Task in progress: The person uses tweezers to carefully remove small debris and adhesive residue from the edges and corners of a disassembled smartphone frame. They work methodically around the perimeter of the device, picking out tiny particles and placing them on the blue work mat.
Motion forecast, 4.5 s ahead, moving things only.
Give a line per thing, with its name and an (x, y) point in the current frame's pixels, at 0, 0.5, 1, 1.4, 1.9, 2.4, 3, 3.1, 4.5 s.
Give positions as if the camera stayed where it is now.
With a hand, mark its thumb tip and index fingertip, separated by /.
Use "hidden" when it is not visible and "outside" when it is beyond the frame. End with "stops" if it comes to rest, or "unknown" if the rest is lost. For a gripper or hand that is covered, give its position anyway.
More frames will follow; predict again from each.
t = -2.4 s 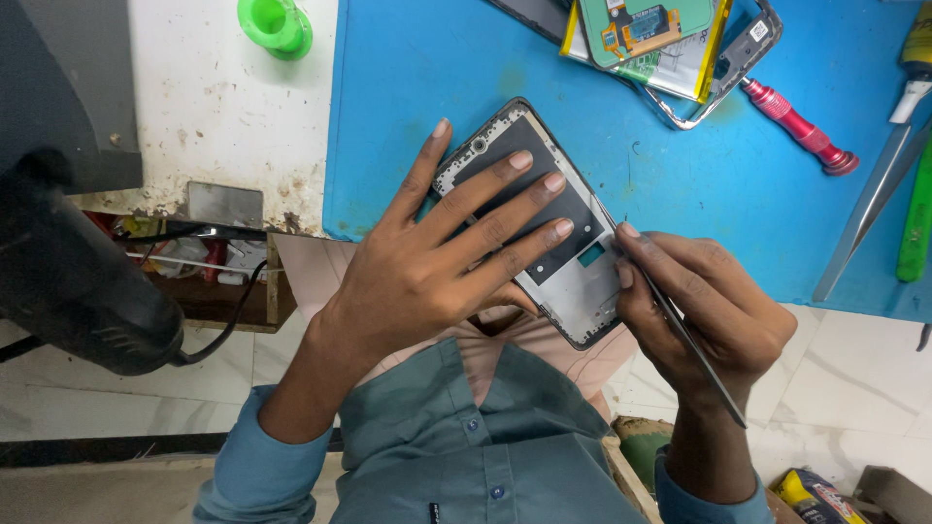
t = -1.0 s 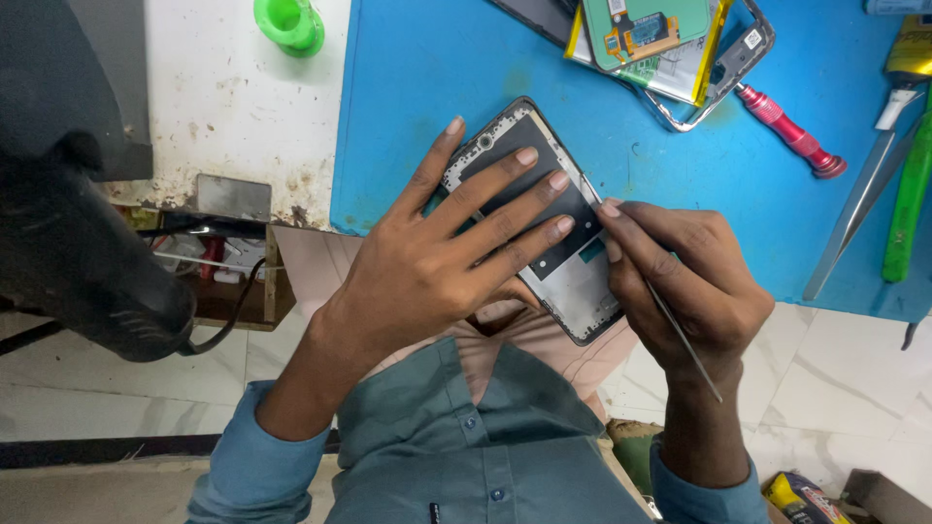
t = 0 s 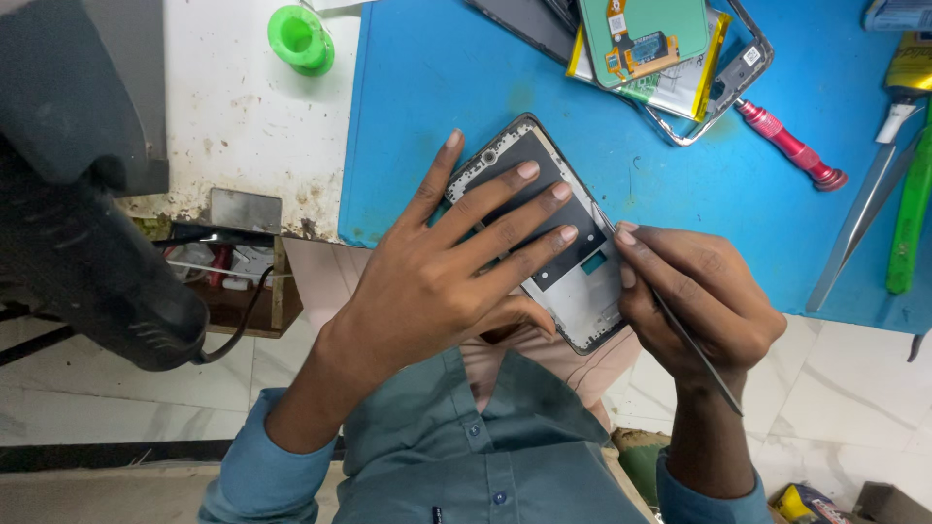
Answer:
metal tweezers: (668, 310) (653, 302) (653, 316) (653, 311) (651, 301) (647, 299) (643, 300) (639, 290) (632, 282)
right hand: (627, 255)/(631, 234) (613, 248)/(614, 224) (613, 258)/(610, 228) (609, 260)/(610, 226) (615, 247)/(612, 219) (606, 249)/(608, 218) (597, 242)/(597, 210) (597, 242)/(597, 210) (588, 227)/(584, 196)

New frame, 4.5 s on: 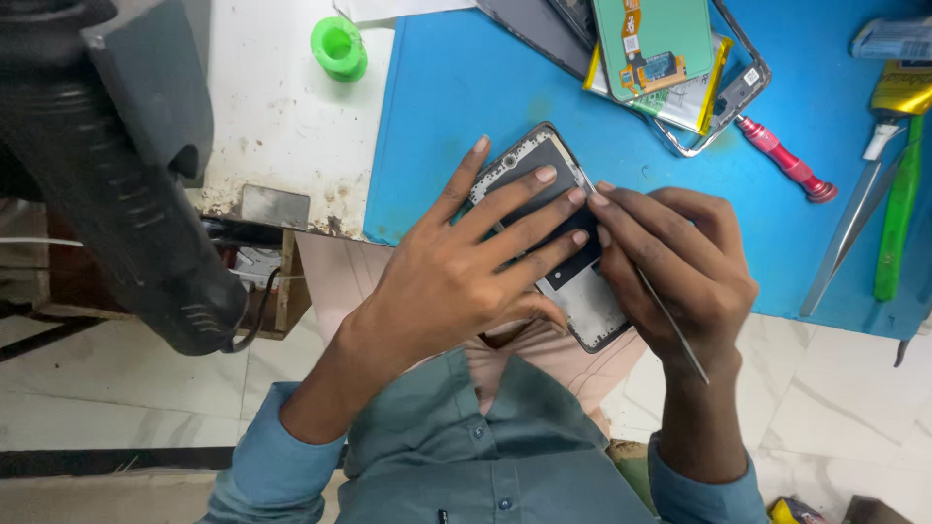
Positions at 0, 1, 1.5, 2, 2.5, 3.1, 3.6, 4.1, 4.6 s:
metal tweezers: (642, 277) (650, 274) (646, 271) (648, 278) (644, 255) (639, 237) (684, 278) (669, 275) (668, 275)
left hand: (558, 323)/(574, 248) (559, 319)/(579, 244) (557, 321)/(577, 246) (555, 319)/(576, 243) (557, 321)/(576, 245) (554, 321)/(576, 243) (542, 173)/(558, 140) (538, 119)/(570, 100) (545, 146)/(562, 129)
right hand: (601, 228)/(600, 198) (611, 226)/(608, 202) (602, 220)/(598, 191) (601, 218)/(595, 182) (600, 216)/(592, 177) (587, 195)/(580, 164) (647, 215)/(653, 186) (630, 220)/(635, 199) (629, 220)/(633, 196)

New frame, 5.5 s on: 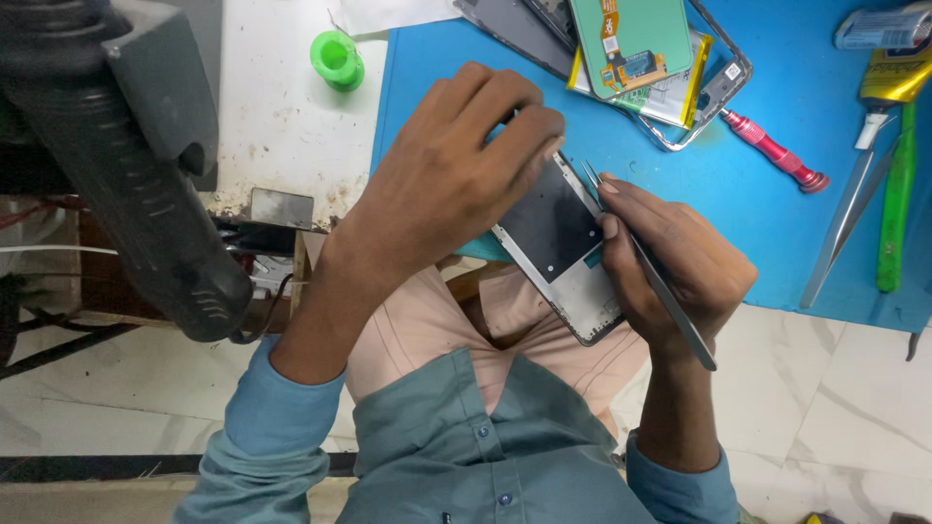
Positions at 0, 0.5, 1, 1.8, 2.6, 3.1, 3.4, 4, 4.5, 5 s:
metal tweezers: (650, 268) (755, 265) (813, 317) (885, 381) (670, 274) (666, 280) (664, 286) (651, 289) (657, 283) (695, 367)
left hand: (545, 151)/(544, 131) (534, 171)/(556, 149) (546, 185)/(564, 164) (557, 190)/(570, 158) (558, 193)/(571, 170) (571, 169)/(562, 150) (553, 254)/(529, 193) (536, 260)/(523, 206) (541, 244)/(525, 200) (556, 300)/(571, 294)
right hand: (611, 213)/(612, 188) (779, 243)/(761, 194) outside/(897, 196) outside/(912, 253) (647, 241)/(654, 223) (630, 239)/(640, 222) (622, 238)/(634, 219) (608, 238)/(620, 221) (621, 233)/(635, 218) (650, 342)/(643, 308)

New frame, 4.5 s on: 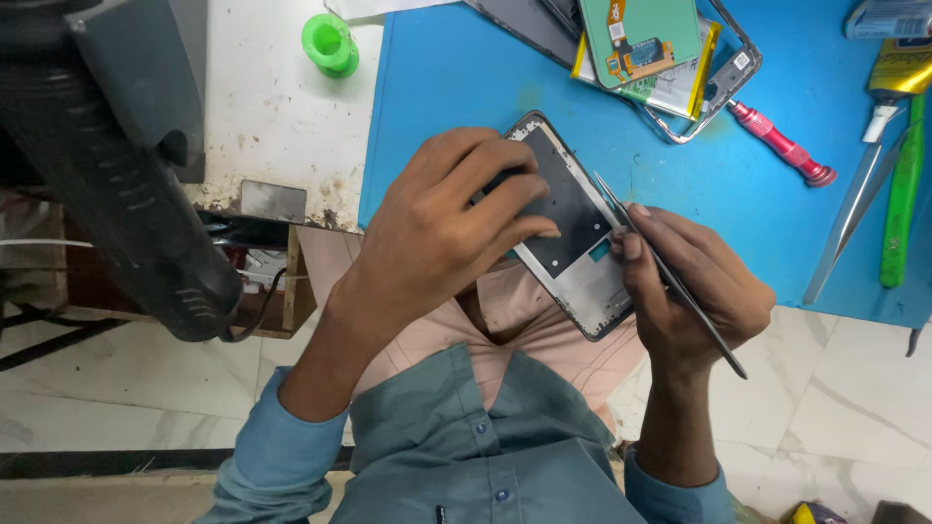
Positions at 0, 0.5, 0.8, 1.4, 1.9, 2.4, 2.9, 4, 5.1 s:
disassembled smartphone frame: (564, 224) (563, 224) (563, 224) (565, 219) (603, 333) (562, 207) (565, 204) (548, 201) (549, 203)
metal tweezers: (668, 277) (707, 364) (755, 313) (721, 273) (673, 479) (679, 301) (689, 256) (639, 198) (636, 136)
left hand: (549, 235)/(534, 189) (564, 293)/(580, 287) (520, 203)/(505, 175) (536, 285)/(558, 177) (537, 365)/(545, 317) (529, 274)/(525, 201) (533, 268)/(527, 201) (521, 261)/(517, 196) (515, 264)/(513, 197)
right hand: (632, 225)/(646, 209) (662, 338)/(653, 302) (743, 294)/(720, 243) (670, 245)/(675, 216) (583, 403)/(691, 429) (609, 276)/(626, 223) (627, 214)/(630, 176) (572, 162)/(561, 125) (561, 130)/(545, 99)

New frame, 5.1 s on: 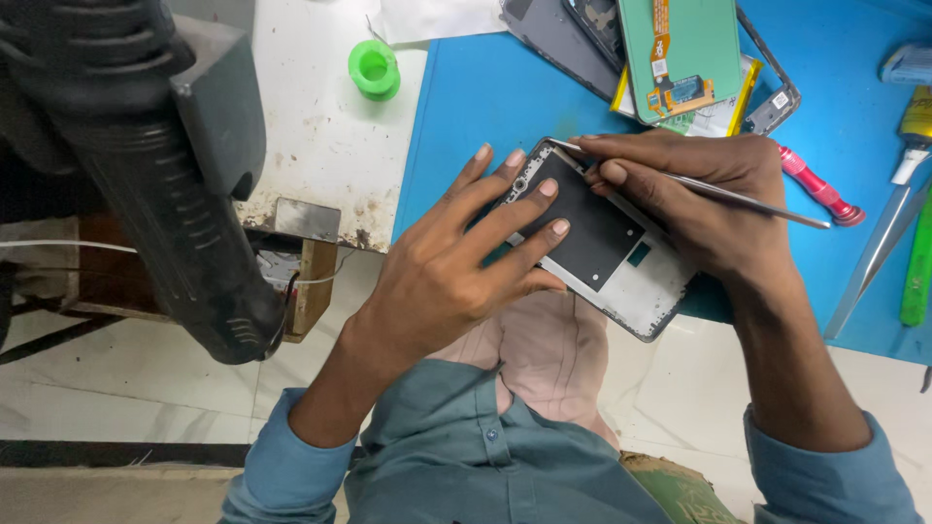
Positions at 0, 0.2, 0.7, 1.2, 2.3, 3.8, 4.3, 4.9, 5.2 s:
disassembled smartphone frame: (596, 240) (597, 240) (605, 239) (611, 241) (598, 245) (517, 333) (526, 342) (506, 327) (479, 313)
metal tweezers: (690, 183) (693, 177) (705, 184) (694, 214) (672, 315) (653, 373) (652, 359) (662, 351) (677, 315)
red precision screwdriver: (814, 183) (814, 183) (818, 180) (835, 176) (858, 145) stops
left hand: (556, 296)/(560, 232) (556, 294)/(561, 231) (560, 283)/(564, 221) (559, 139)/(562, 137) (540, 136)/(549, 125) (566, 322)/(539, 313) (571, 322)/(538, 336) (552, 319)/(517, 292) (540, 315)/(493, 258)
right hand: (615, 170)/(599, 138) (614, 164)/(598, 135) (629, 159)/(611, 126) (613, 185)/(612, 142) (581, 348)/(627, 280) (602, 316)/(617, 295) (605, 298)/(616, 277) (607, 289)/(615, 266) (610, 276)/(617, 253)

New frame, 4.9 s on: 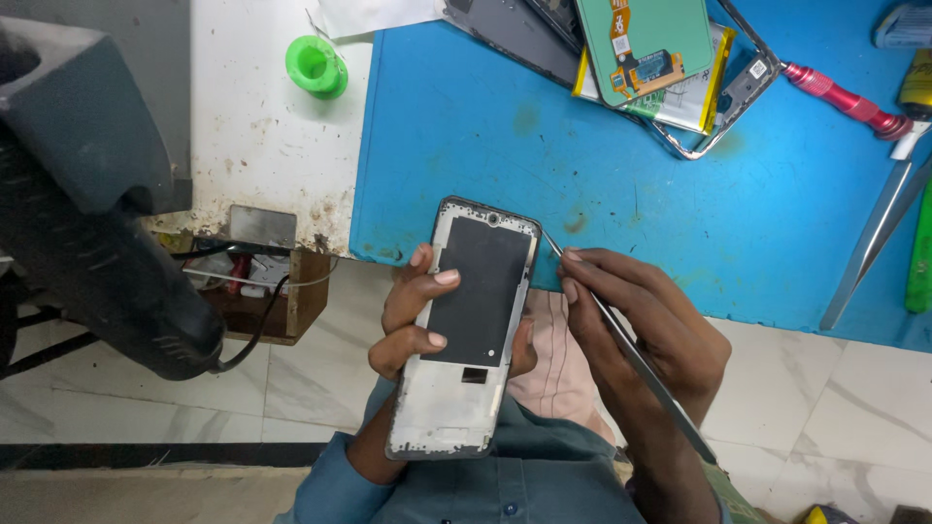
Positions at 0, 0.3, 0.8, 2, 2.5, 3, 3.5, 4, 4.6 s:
disassembled smartphone frame: (467, 327) (441, 313) (463, 324) (429, 303) stops
metal tweezers: (629, 348) (645, 307) (625, 336) (649, 309) (627, 323) (637, 319) (630, 321) (623, 325) (633, 326)
left hand: (523, 316)/(470, 291) (512, 312)/(445, 255) (528, 321)/(440, 316) (501, 305)/(425, 255) (501, 308)/(452, 241) (501, 308)/(433, 253) (505, 306)/(416, 261) (504, 310)/(411, 273) (509, 313)/(413, 281)

